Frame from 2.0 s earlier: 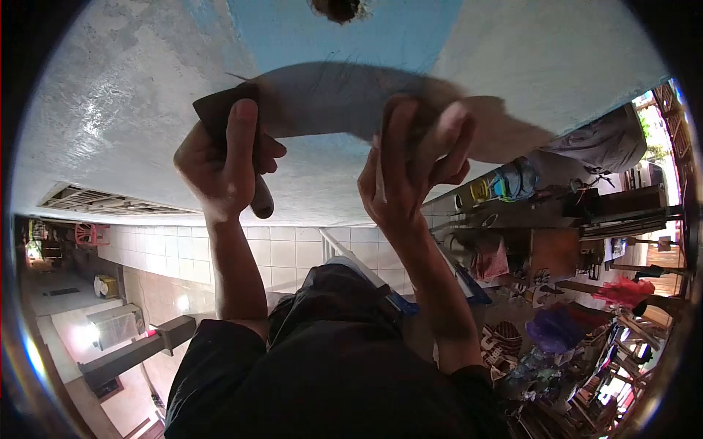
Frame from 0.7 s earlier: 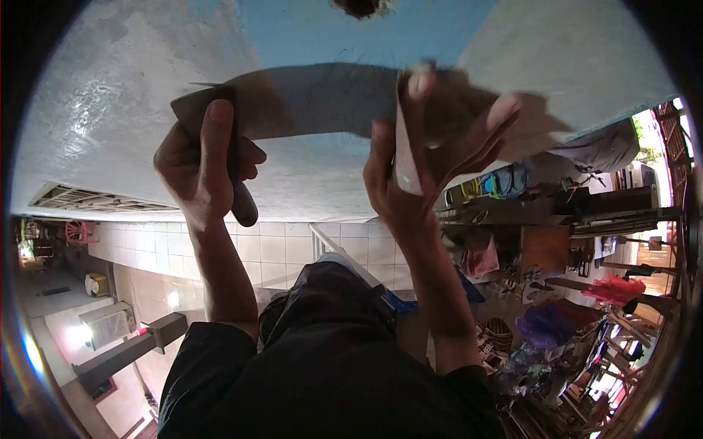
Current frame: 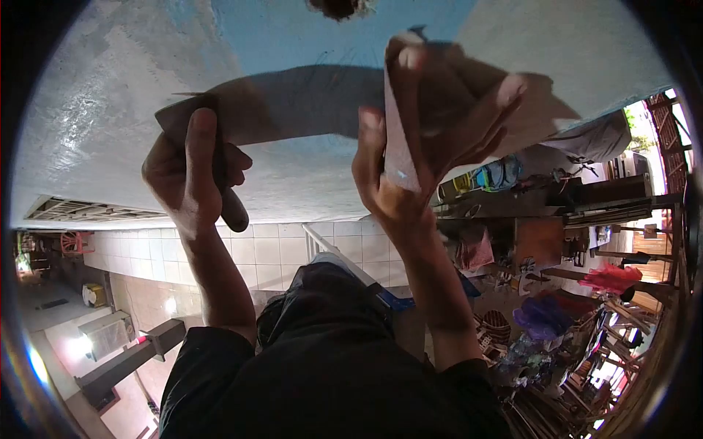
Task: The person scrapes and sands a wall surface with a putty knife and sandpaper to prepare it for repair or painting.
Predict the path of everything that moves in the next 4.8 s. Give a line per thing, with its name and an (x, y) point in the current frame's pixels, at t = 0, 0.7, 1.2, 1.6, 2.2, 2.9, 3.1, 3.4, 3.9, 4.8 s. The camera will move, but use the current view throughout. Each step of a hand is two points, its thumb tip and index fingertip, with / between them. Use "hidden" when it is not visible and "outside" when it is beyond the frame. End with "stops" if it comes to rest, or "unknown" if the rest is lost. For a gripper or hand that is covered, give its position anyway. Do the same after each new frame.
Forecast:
putty knife with dark handle: (214, 159) (211, 160) (205, 162) (203, 162) (206, 163) (209, 162) (209, 162) (208, 161) (206, 164) (201, 163)
folded sandpaper sheet: (401, 119) (399, 138) (425, 109) (401, 137) (402, 133) (381, 143) (387, 137) (383, 132) (432, 114) (421, 117)
left hand: (199, 109)/(220, 128) (199, 110)/(220, 122) (192, 110)/(216, 128) (192, 111)/(216, 129) (193, 112)/(216, 127) (190, 109)/(213, 126) (193, 109)/(215, 128) (191, 109)/(213, 128) (185, 111)/(210, 134) (180, 113)/(206, 134)
right hand: (353, 122)/(367, 79) (360, 129)/(370, 87) (375, 117)/(390, 72) (371, 127)/(390, 83) (355, 133)/(374, 83) (349, 134)/(365, 96) (353, 131)/(374, 89) (352, 125)/(366, 77) (373, 109)/(418, 57) (397, 99)/(444, 45)

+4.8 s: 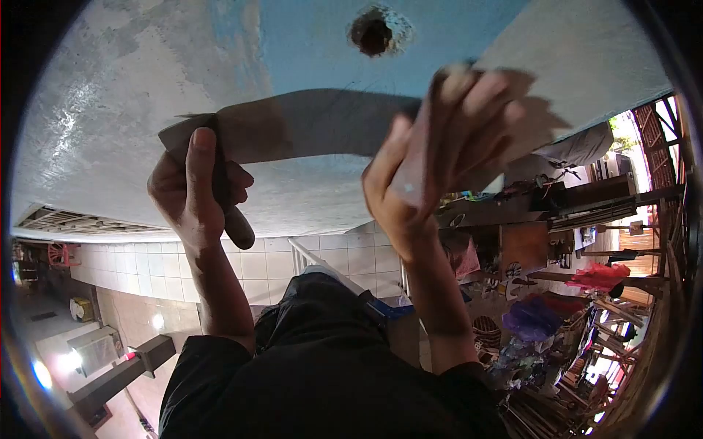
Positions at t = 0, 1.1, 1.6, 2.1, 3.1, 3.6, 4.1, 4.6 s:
folded sandpaper sheet: (426, 140) (421, 149) (426, 134) (430, 147) (407, 165) (405, 155) (398, 164) (403, 148)
right hand: (405, 124)/(448, 77) (398, 123)/(410, 103) (386, 139)/(420, 129) (403, 134)/(442, 128) (380, 162)/(378, 144) (367, 156)/(383, 126) (355, 166)/(365, 141) (357, 164)/(365, 137)

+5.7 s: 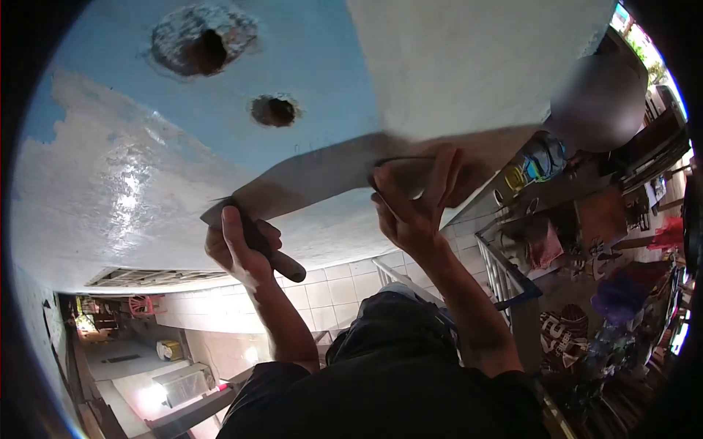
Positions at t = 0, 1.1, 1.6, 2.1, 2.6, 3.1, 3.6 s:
folded sandpaper sheet: (400, 180) (396, 163) (403, 176) (404, 166) (374, 154) (403, 170) (384, 144)
right hand: (369, 192)/(367, 171) (370, 189)/(369, 164) (369, 189)/(373, 173) (365, 182)/(375, 162) (366, 179)/(363, 164) (358, 188)/(369, 170) (358, 182)/(368, 158)

